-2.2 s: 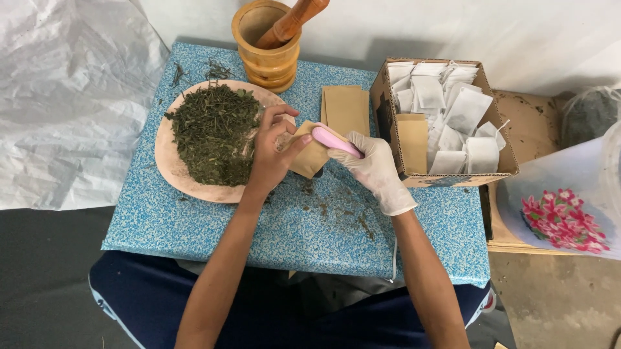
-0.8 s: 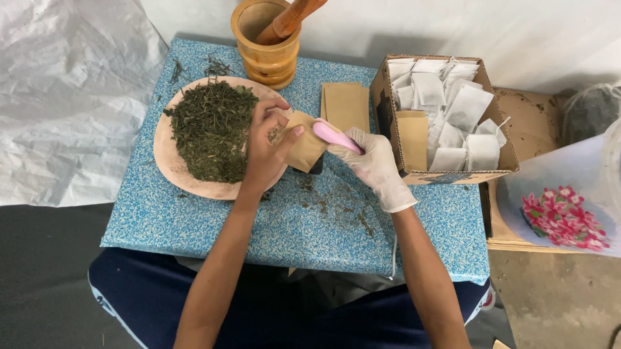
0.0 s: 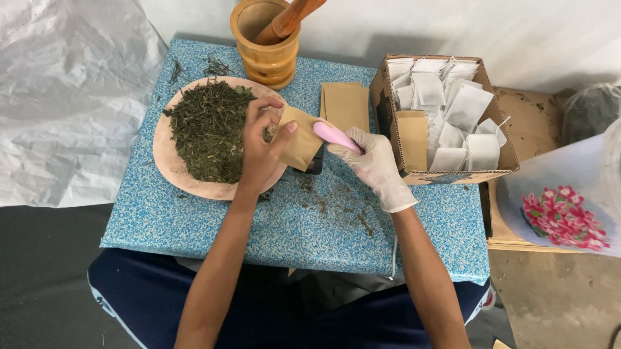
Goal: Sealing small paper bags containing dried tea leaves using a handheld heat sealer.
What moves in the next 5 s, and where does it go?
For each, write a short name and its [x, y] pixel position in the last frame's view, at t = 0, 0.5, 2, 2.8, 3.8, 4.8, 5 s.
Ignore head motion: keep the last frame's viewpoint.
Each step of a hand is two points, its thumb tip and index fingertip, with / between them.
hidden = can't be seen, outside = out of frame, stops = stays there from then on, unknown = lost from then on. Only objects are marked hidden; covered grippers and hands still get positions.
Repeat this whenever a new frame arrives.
small brown paper bag: [301, 139] [299, 137] [306, 143] [314, 153] [311, 151] stops
left hand: [299, 122]/[282, 136] [298, 121]/[281, 136] [302, 128]/[299, 137] [313, 137]/[316, 141] [311, 132]/[299, 138] [308, 129]/[296, 138] [307, 128]/[295, 137]

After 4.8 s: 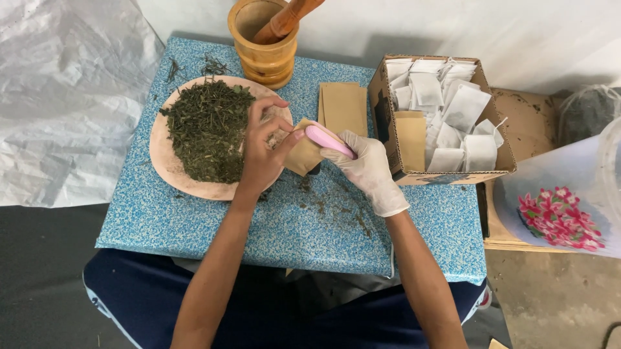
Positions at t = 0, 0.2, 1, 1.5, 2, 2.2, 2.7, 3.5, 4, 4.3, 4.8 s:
small brown paper bag: [307, 148] [306, 149] [302, 146] [299, 144] [294, 141] [292, 138] [287, 135] [301, 141] stops
pink handheld heat sealer: [329, 141] [330, 140] [329, 141] [330, 140] [331, 141] [331, 140] [332, 140] [321, 153] stops
left hand: [307, 130]/[294, 138] [306, 128]/[293, 138] [300, 125]/[288, 136] [296, 123]/[284, 135] [290, 118]/[277, 131] [286, 117]/[273, 131] [279, 113]/[269, 126] [285, 121]/[289, 126] [300, 128]/[298, 136] [295, 122]/[295, 133] [299, 123]/[296, 140]
right hand: [321, 152]/[333, 147] [322, 152]/[332, 147] [323, 152]/[334, 150] [320, 150]/[333, 151] [320, 152]/[332, 152] [321, 152]/[334, 152] [324, 152]/[333, 151] [308, 160]/[324, 148] stops

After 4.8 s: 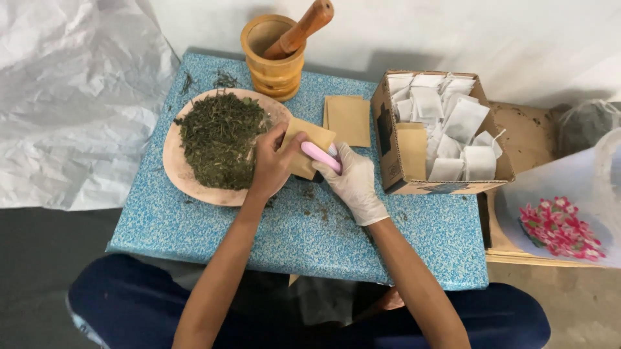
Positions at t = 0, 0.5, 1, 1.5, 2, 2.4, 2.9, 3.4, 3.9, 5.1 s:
small brown paper bag: [307, 146] [307, 147] [307, 156] [305, 161] [308, 159] [308, 159] [308, 158] [306, 157] [307, 155] [304, 151]
pink handheld heat sealer: [322, 156] [322, 156] [323, 143] [327, 149] stops
left hand: [303, 130]/[300, 146] [301, 130]/[298, 147] [301, 131]/[295, 152] [304, 137]/[307, 149] [310, 141]/[312, 146] [308, 141]/[311, 146] [310, 140]/[304, 145] [309, 138]/[301, 145] [308, 137]/[298, 145] [305, 134]/[294, 144]
right hand: [309, 164]/[332, 159] [309, 166]/[332, 155] [309, 153]/[318, 138] [319, 164]/[327, 150] [322, 162]/[330, 155] [323, 162]/[328, 152] stops

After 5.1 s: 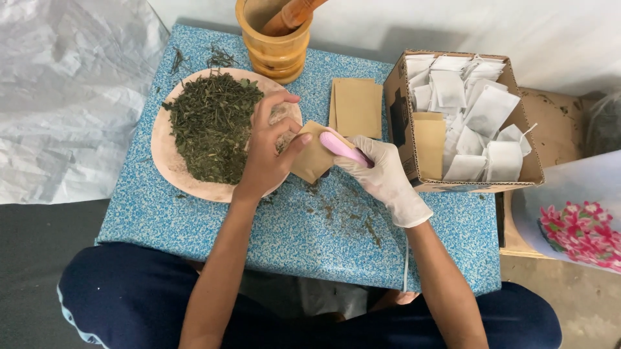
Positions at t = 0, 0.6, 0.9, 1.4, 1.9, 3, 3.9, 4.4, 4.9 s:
small brown paper bag: [313, 152] [313, 151] [311, 151] [310, 149] [308, 148] [304, 144] [278, 132] [315, 153] [320, 160]
pink handheld heat sealer: [343, 147] [344, 147] [345, 148] [346, 147] [346, 148] [348, 149] [359, 142] [375, 134] [370, 137]
left hand: [316, 133]/[303, 143] [313, 133]/[300, 141] [310, 131]/[296, 141] [308, 130]/[294, 141] [306, 128]/[292, 139] [297, 124]/[283, 137] [264, 113]/[263, 125] [307, 135]/[305, 140] [314, 134]/[313, 132]
right hand: [332, 163]/[339, 146] [334, 161]/[341, 153] [332, 162]/[342, 155] [333, 163]/[341, 152] [335, 163]/[342, 152] [337, 160]/[346, 156] [348, 150]/[357, 150] [346, 151]/[366, 130] [344, 152]/[358, 141]

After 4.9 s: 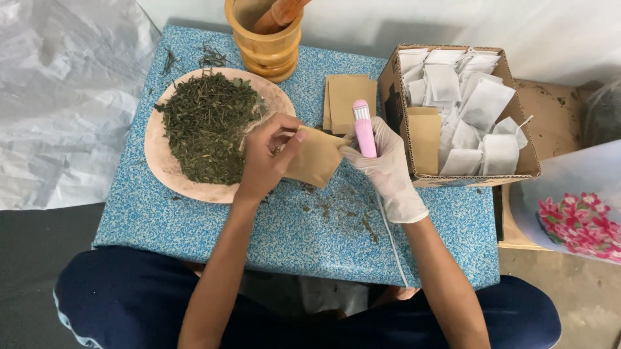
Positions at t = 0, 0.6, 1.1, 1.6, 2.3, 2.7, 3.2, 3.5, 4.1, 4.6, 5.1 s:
small brown paper bag: [313, 156] [320, 153] [312, 150] [316, 162] [317, 162] [315, 161] [311, 157] [309, 155] [304, 152] [300, 149] [293, 145]
pink handheld heat sealer: [364, 132] [374, 129] [349, 134] [337, 144] stops
left hand: [306, 130]/[306, 128] [320, 145]/[317, 143] [311, 132]/[303, 150] [316, 136]/[315, 151] [320, 140]/[314, 147] [318, 139]/[306, 149] [315, 138]/[301, 148] [310, 136]/[298, 149] [307, 133]/[294, 144] [300, 130]/[288, 142] [290, 124]/[278, 137]
right hand: [338, 148]/[352, 136] [341, 144]/[356, 131] [332, 146]/[343, 126] [318, 155]/[329, 140] [320, 154]/[330, 146] [319, 155]/[329, 151] stops

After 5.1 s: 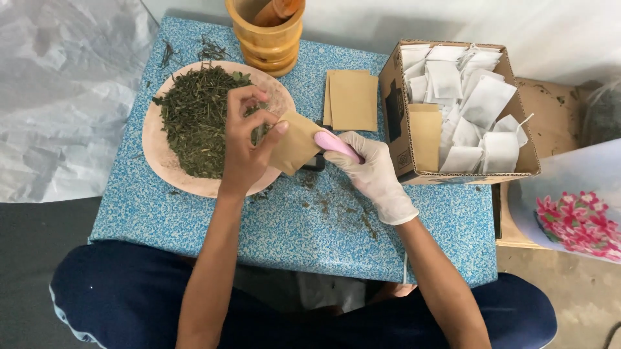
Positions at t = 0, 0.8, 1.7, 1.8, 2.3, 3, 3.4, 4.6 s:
small brown paper bag: [293, 142] [239, 120] [310, 159] [314, 164] [314, 164] [317, 155] [321, 151] [316, 148]
pink handheld heat sealer: [337, 145] [351, 135] [369, 137] [363, 142] [366, 135] [361, 135] [372, 130] [368, 133]
left hand: [290, 121]/[278, 134] [219, 101]/[221, 116] [307, 131]/[306, 117] [313, 139]/[315, 122] [303, 135]/[321, 136] [309, 134]/[312, 133] [309, 134]/[308, 133] [306, 129]/[306, 137]
right hand: [321, 153]/[330, 153] [341, 141]/[344, 146] [337, 145]/[351, 126] [331, 152]/[349, 128] [339, 151]/[350, 126] [329, 148]/[342, 127] [340, 142]/[352, 121] [334, 142]/[349, 125]

